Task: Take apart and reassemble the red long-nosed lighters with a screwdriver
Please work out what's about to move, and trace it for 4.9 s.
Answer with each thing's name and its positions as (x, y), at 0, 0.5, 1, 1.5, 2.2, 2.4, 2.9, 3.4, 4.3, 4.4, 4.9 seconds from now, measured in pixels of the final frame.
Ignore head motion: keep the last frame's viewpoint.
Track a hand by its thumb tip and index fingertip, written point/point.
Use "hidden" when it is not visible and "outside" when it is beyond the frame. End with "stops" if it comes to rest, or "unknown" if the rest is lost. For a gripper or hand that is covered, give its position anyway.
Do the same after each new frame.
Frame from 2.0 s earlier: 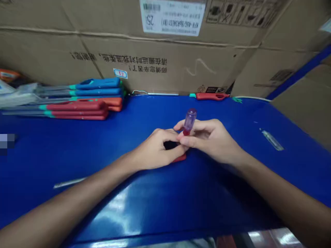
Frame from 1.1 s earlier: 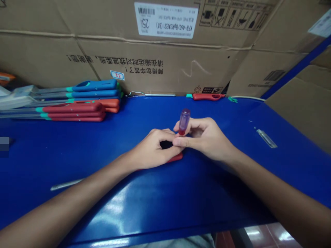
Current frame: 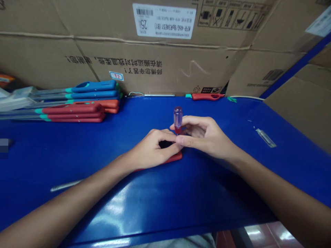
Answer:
right hand: (174, 145)/(176, 135) (176, 147)/(176, 144) (175, 142)/(180, 141) (173, 142)/(182, 139) (174, 146)/(176, 137) (173, 145)/(182, 141) (172, 146)/(182, 139) (170, 147)/(178, 137) (175, 144)/(171, 135) (174, 142)/(176, 140) (175, 139)/(176, 136)

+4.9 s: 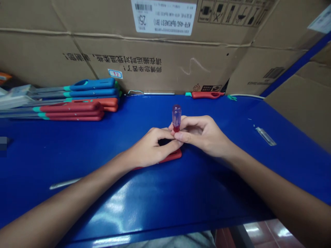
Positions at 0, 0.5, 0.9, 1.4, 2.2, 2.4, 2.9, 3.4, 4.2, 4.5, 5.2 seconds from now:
left hand: (182, 143)/(177, 154) (183, 143)/(179, 153) (183, 144)/(176, 154) (182, 146)/(173, 156) (181, 145)/(172, 155) (181, 144)/(173, 155) (181, 144)/(175, 155) (181, 145)/(173, 155) (180, 146)/(171, 156) (182, 144)/(178, 154) (180, 159)/(178, 149)
right hand: (174, 138)/(176, 135) (174, 139)/(175, 135) (174, 143)/(175, 138) (172, 145)/(184, 135) (171, 144)/(183, 139) (172, 143)/(173, 135) (172, 142)/(177, 138) (170, 142)/(184, 136) (168, 142)/(186, 138) (173, 132)/(176, 119) (184, 134)/(178, 97)

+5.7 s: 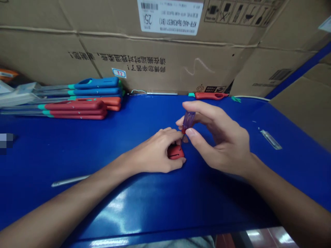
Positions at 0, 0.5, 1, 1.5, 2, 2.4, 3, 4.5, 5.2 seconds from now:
right hand: (190, 135)/(183, 104) (189, 136)/(181, 104) (186, 135)/(182, 104) (194, 132)/(193, 94) (192, 132)/(193, 93) (190, 132)/(191, 94) (188, 132)/(188, 107) (190, 140)/(183, 111) (188, 137)/(183, 108)

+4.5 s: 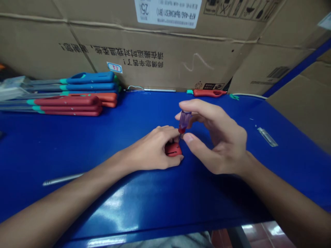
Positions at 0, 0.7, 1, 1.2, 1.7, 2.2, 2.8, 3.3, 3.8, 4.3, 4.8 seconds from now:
left hand: (180, 156)/(183, 145) (180, 156)/(179, 147) (181, 156)/(182, 146) (181, 156)/(179, 147) (181, 155)/(179, 146) (181, 156)/(182, 144) (180, 156)/(179, 146) (180, 156)/(181, 146) (180, 156)/(180, 148) (179, 156)/(176, 150) (180, 156)/(176, 150)
right hand: (188, 137)/(181, 107) (186, 135)/(181, 104) (187, 135)/(180, 103) (187, 133)/(180, 103) (185, 135)/(188, 98) (186, 131)/(186, 103) (185, 132)/(184, 100) (185, 135)/(181, 102) (183, 133)/(176, 104) (184, 134)/(178, 106) (184, 137)/(176, 108)

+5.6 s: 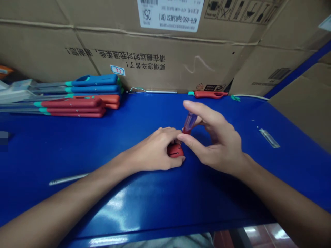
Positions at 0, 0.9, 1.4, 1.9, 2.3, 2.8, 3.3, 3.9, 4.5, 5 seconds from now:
purple-handled screwdriver: (186, 130) (184, 133) (182, 132) (188, 134) (211, 121) (188, 123) (185, 144) (179, 178) (179, 178) (159, 146)
red long-nosed lighter: (172, 151) (173, 151) (173, 151) (173, 150) (169, 148) (160, 143) (171, 147) (164, 134) (166, 132) (174, 126)
left hand: (182, 156)/(179, 150) (182, 156)/(177, 150) (182, 155)/(180, 151) (181, 156)/(182, 150) (181, 155)/(186, 134) (166, 150)/(158, 142) (169, 148)/(171, 145) (155, 120)/(163, 131) (169, 137)/(167, 137) (166, 159)/(166, 145)
right hand: (186, 134)/(184, 105) (185, 136)/(175, 117) (185, 137)/(173, 109) (184, 135)/(184, 118) (201, 118)/(223, 105) (184, 125)/(189, 128) (171, 159)/(161, 133) (178, 151)/(161, 126) (183, 144)/(168, 132) (190, 134)/(176, 123)

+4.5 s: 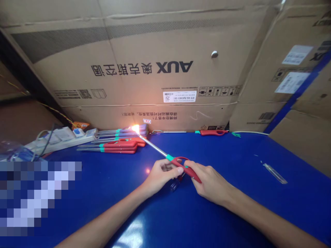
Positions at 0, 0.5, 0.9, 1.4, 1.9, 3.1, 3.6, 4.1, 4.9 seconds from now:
purple-handled screwdriver: (178, 181) (177, 176) (174, 172) (173, 172) (174, 171) (174, 174) stops
red long-nosed lighter: (181, 165) (187, 160) (196, 149) (200, 142) (202, 140) (137, 134) (122, 137) (122, 138) (128, 132)
left hand: (184, 169)/(183, 169) (183, 188)/(182, 176) (174, 175)/(176, 175) (174, 174)/(176, 172) (173, 174)/(176, 172) (129, 134)/(133, 143) (109, 152)/(108, 143) (114, 152)/(115, 144) (112, 150)/(114, 145)
right hand: (195, 175)/(183, 165) (200, 167)/(188, 157) (208, 161)/(197, 151) (207, 157)/(200, 146) (205, 156)/(200, 146) (147, 140)/(141, 132) (127, 140)/(123, 136) (129, 139)/(128, 137) (130, 130)/(133, 132)

